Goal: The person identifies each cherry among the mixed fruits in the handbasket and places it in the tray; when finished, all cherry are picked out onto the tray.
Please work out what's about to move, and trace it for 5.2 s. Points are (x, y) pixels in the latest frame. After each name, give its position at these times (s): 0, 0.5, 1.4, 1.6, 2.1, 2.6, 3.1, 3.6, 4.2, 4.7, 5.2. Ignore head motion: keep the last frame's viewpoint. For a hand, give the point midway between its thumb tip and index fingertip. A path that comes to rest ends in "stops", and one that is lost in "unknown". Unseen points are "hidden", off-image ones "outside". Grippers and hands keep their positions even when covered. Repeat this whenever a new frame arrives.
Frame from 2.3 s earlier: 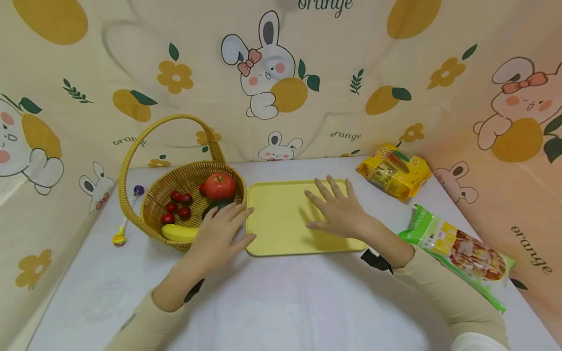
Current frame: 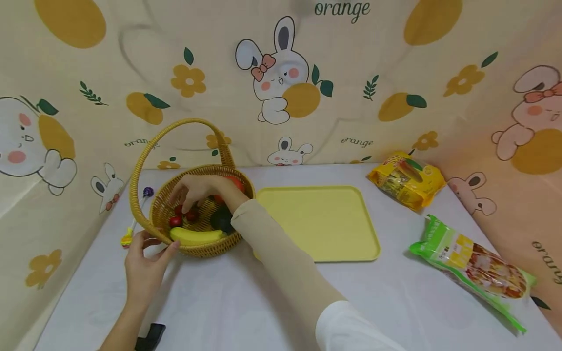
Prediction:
red cherry: (192, 215) (190, 217) (192, 196) (231, 171) (272, 191) (271, 195) stops
red cherry: (216, 193) (216, 193) (216, 193) (216, 193) (216, 193) (216, 193) (216, 193) (216, 193) (216, 193) (216, 193) (206, 221)
right hand: (182, 209) (189, 221) (195, 197) (231, 174) (275, 192) (275, 198) (275, 199) (232, 165) (185, 198) (189, 203) (194, 216)

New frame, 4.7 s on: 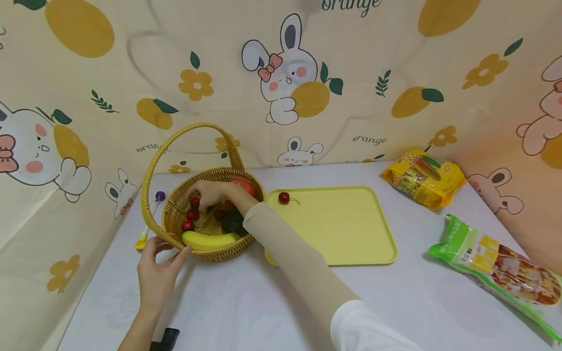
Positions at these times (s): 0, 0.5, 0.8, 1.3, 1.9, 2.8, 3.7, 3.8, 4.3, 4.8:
red cherry: (220, 214) (214, 228) (215, 230) (220, 229) (211, 222) (308, 187) (313, 199) stops
right hand: (199, 207) (205, 220) (208, 227) (214, 233) (211, 227) (310, 191) (272, 177) (250, 176) (186, 215) (189, 225)

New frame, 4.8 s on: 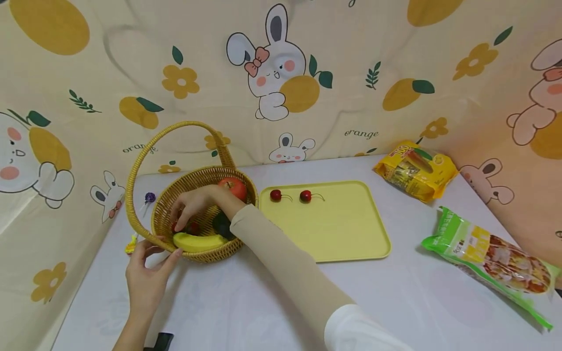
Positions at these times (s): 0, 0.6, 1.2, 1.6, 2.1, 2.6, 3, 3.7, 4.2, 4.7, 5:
red cherry: (192, 228) (191, 228) (206, 176) (287, 169) (323, 189) (326, 193) stops
right hand: (179, 227) (194, 232) (207, 178) (286, 174) (325, 190) (327, 195) (317, 186) (173, 207) (173, 228) stops

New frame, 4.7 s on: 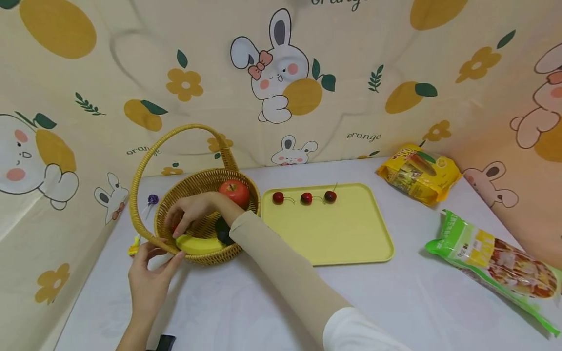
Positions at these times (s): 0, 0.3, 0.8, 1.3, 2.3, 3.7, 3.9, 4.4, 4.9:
red cherry: (177, 230) (177, 229) (178, 229) (177, 204) (274, 219) hidden hidden (277, 229) (277, 229)
right hand: (176, 233) (176, 233) (181, 230) (179, 208) (276, 220) (183, 201) (174, 208) (184, 224) (192, 231)

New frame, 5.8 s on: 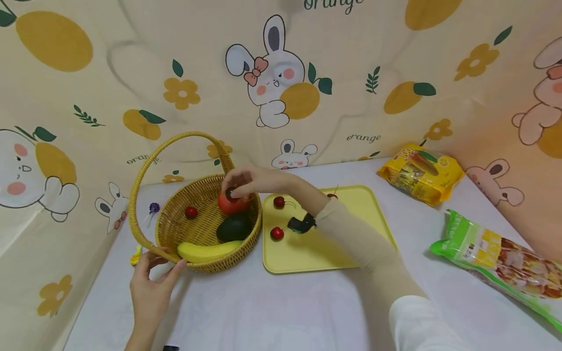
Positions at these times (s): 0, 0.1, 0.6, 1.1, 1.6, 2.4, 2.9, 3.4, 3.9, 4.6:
dark red cherry: (230, 194) (251, 195) (310, 226) stops
red cherry: (191, 213) (191, 213) (191, 213) (191, 213) (191, 213) (191, 213) (191, 213) (189, 225) (188, 237) (189, 203)
right hand: (233, 194) (253, 196) (311, 230) (309, 231) (312, 232) (244, 205) (174, 214) (179, 223) (192, 239) (191, 208)

